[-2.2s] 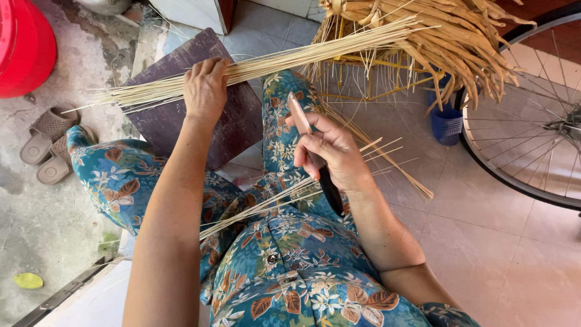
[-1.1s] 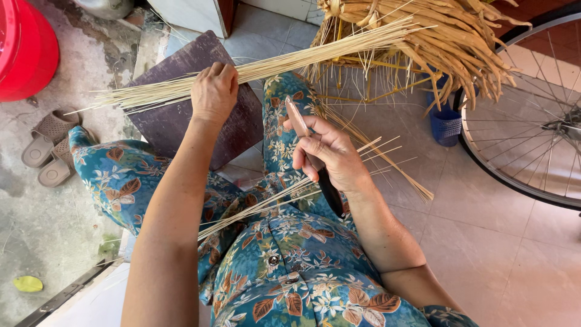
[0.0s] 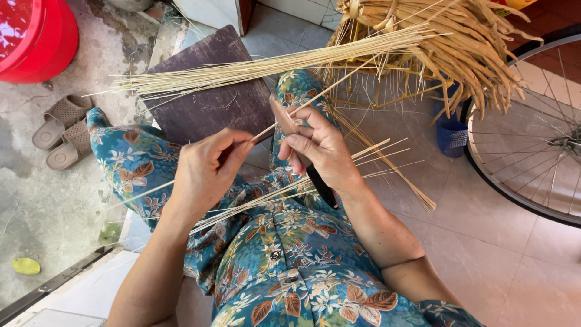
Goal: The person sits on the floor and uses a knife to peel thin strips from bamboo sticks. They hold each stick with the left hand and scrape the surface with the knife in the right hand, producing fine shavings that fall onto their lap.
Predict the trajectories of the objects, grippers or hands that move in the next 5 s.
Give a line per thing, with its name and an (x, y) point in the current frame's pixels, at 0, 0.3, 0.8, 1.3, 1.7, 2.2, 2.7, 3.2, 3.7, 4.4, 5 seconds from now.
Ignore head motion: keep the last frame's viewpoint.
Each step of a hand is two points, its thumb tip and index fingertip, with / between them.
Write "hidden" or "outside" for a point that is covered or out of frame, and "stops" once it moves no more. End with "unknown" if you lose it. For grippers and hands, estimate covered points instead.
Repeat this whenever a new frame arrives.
black-handled knife: (303, 154) (330, 137) (384, 116) (310, 171) (310, 217) (295, 197) (285, 162) (297, 174) (288, 198) (285, 195) (282, 193)
thin bamboo stick: (252, 140) (235, 157) (161, 153) (191, 136) (172, 156) (181, 129) (193, 129) (179, 176) (178, 170) stops
left hand: (250, 145)/(249, 138) (227, 166)/(229, 158) (150, 160)/(144, 156) (184, 122)/(186, 116) (150, 142)/(149, 131) (166, 124)/(169, 123) (214, 151)/(207, 133) (231, 148)/(226, 114) (246, 164)/(247, 124) (247, 165)/(246, 128) (249, 160)/(242, 124)
right hand: (290, 136)/(285, 117) (320, 117)/(316, 101) (390, 87)/(395, 59) (304, 169)/(290, 146) (313, 231)/(283, 189) (286, 209)/(269, 164) (280, 155)/(264, 118) (299, 172)/(277, 117) (294, 182)/(272, 114) (294, 179)/(271, 120) (290, 178)/(269, 123)

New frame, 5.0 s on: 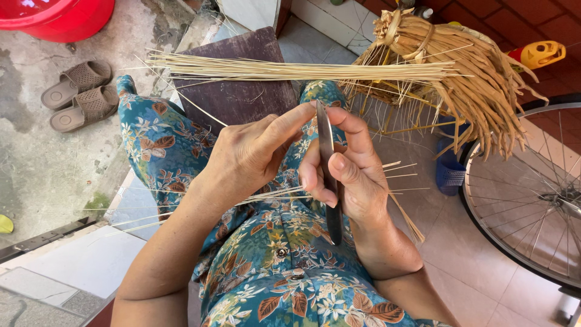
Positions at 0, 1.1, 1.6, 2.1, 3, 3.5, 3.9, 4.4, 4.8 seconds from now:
black-handled knife: (328, 172) (325, 164) (323, 159) (318, 156) (308, 164) (291, 157) (315, 144) (300, 139) (311, 136)
thin bamboo stick: (236, 131) (233, 127) (232, 124) (232, 116) (295, 112) (316, 82) (330, 60) (298, 50) (310, 59)
left hand: (294, 140)/(309, 101) (281, 135)/(306, 92) (289, 124)/(304, 91) (298, 115)/(300, 93) (317, 94)/(307, 86) outside (321, 68)/(322, 60) (345, 10)/(338, 11) (316, 49)/(314, 41)
right hand: (342, 157)/(326, 107) (336, 147)/(322, 101) (337, 142)/(323, 98) (330, 135)/(316, 93) (307, 126)/(292, 95) (279, 113)/(268, 105) (315, 98)/(304, 67) (294, 94)/(281, 76) (312, 91)/(298, 72)

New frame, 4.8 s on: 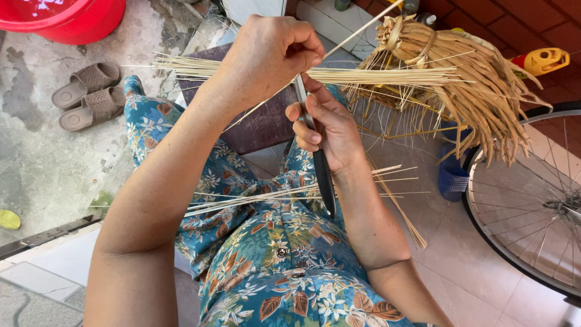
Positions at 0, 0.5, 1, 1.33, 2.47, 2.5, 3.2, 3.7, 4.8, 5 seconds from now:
black-handled knife: (313, 141) (314, 137) (356, 130) (434, 135) (345, 147) (345, 146) (307, 174) (307, 175) stops
thin bamboo stick: (313, 65) (308, 71) (351, 68) (462, 67) (284, 72) (280, 74) (331, 90) (334, 95) (341, 98) (342, 97)
left hand: (319, 56)/(318, 48) (311, 72)/(304, 63) (275, 42)/(274, 45) (285, 29)/(282, 28) (247, 110)/(248, 95) (247, 111)/(249, 100) (271, 153)/(278, 160) (271, 161)/(279, 173) (274, 166)/(281, 180) (274, 167)/(285, 180)
right hand: (315, 97)/(302, 78) (316, 100)/(305, 80) (367, 87)/(357, 63) (468, 105)/(462, 74) (283, 119)/(267, 77) (283, 122)/(266, 82) (292, 165)/(288, 131) (295, 173)/(294, 138) (290, 183)/(291, 161) (291, 182)/(290, 163)

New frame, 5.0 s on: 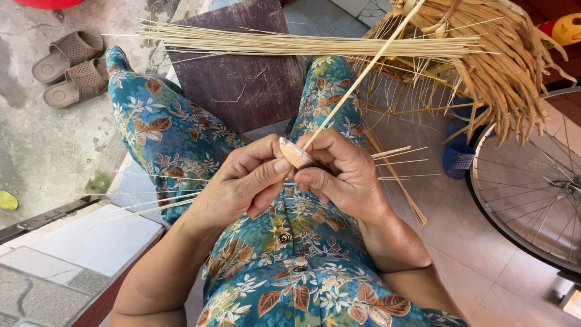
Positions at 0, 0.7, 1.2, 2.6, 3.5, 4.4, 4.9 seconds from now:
black-handled knife: (316, 169) (375, 133) (422, 116) (418, 125) (460, 146) (460, 151) (348, 165)
thin bamboo stick: (360, 77) (379, 112) (407, 109) (336, 101) (243, 109) (291, 132) (313, 132)
thin split bamboo sliver: hidden (369, 123) (402, 115) (353, 91) (445, 109) (442, 104) hidden
left hand: (283, 158)/(295, 172) (277, 182)/(281, 200) (268, 201)/(273, 216) (291, 157)/(305, 162) (237, 127)/(252, 121) (286, 133)/(291, 138) (308, 136)/(313, 135)
right hand: (302, 174)/(300, 152) (370, 129)/(371, 108) (419, 99)/(423, 81) (401, 97)/(390, 82) (492, 110)/(482, 114) (525, 123)/(501, 108) (347, 143)/(334, 118)

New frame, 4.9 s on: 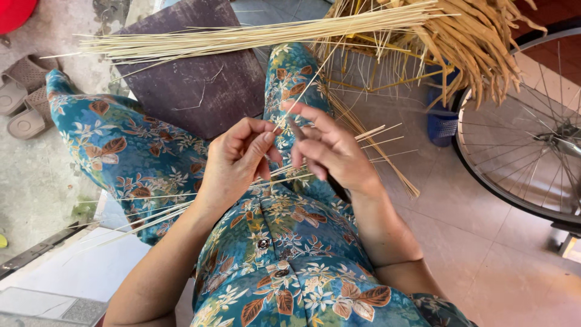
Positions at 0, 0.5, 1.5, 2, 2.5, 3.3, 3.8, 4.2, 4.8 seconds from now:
black-handled knife: (316, 159) (290, 156) (335, 134) (328, 140) (376, 113) (289, 158) (298, 153) (303, 156) (326, 139)
thin bamboo stick: (274, 130) (264, 139) (261, 162) (283, 139) (269, 144) (279, 129) (280, 134) (297, 124) (287, 136)
left hand: (269, 135)/(276, 132) (253, 150)/(259, 149) (248, 175)/(249, 173) (245, 174)/(245, 173) (235, 173)/(237, 170) (244, 162)/(244, 162) (245, 169)/(244, 169) (246, 169)/(244, 168) (243, 173)/(243, 171)
right hand: (310, 136)/(296, 111) (273, 145)/(268, 120) (318, 115)/(314, 108) (309, 124)/(308, 109) (371, 87)/(369, 64) (272, 150)/(270, 134) (286, 143)/(286, 131) (291, 147)/(289, 126) (314, 120)/(310, 115)

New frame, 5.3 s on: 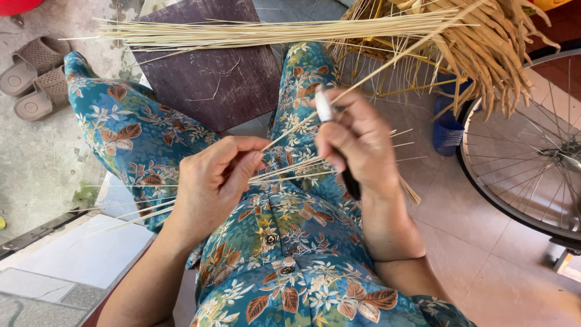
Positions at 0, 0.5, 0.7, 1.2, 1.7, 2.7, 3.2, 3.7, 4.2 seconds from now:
black-handled knife: (337, 144) (304, 153) (305, 151) (337, 143) (347, 134) (352, 131) (319, 152) (312, 146) (399, 106)
thin bamboo stick: (309, 118) (304, 118) (302, 120) (312, 119) (301, 130) (299, 128) (306, 116) (289, 120) (295, 131)
left hand: (258, 156)/(260, 151) (261, 154)/(258, 154) (261, 157)/(257, 157) (253, 164)/(250, 164) (250, 167)/(247, 168) (243, 169)/(240, 170) (254, 152)/(258, 145) (248, 153)/(249, 152) (232, 170)/(232, 171)
right hand: (323, 124)/(319, 100) (287, 146)/(282, 126) (292, 145)/(288, 125) (325, 128)/(323, 107) (335, 114)/(331, 99) (343, 110)/(339, 99) (306, 135)/(298, 107) (292, 133)/(288, 109) (407, 61)/(399, 54)

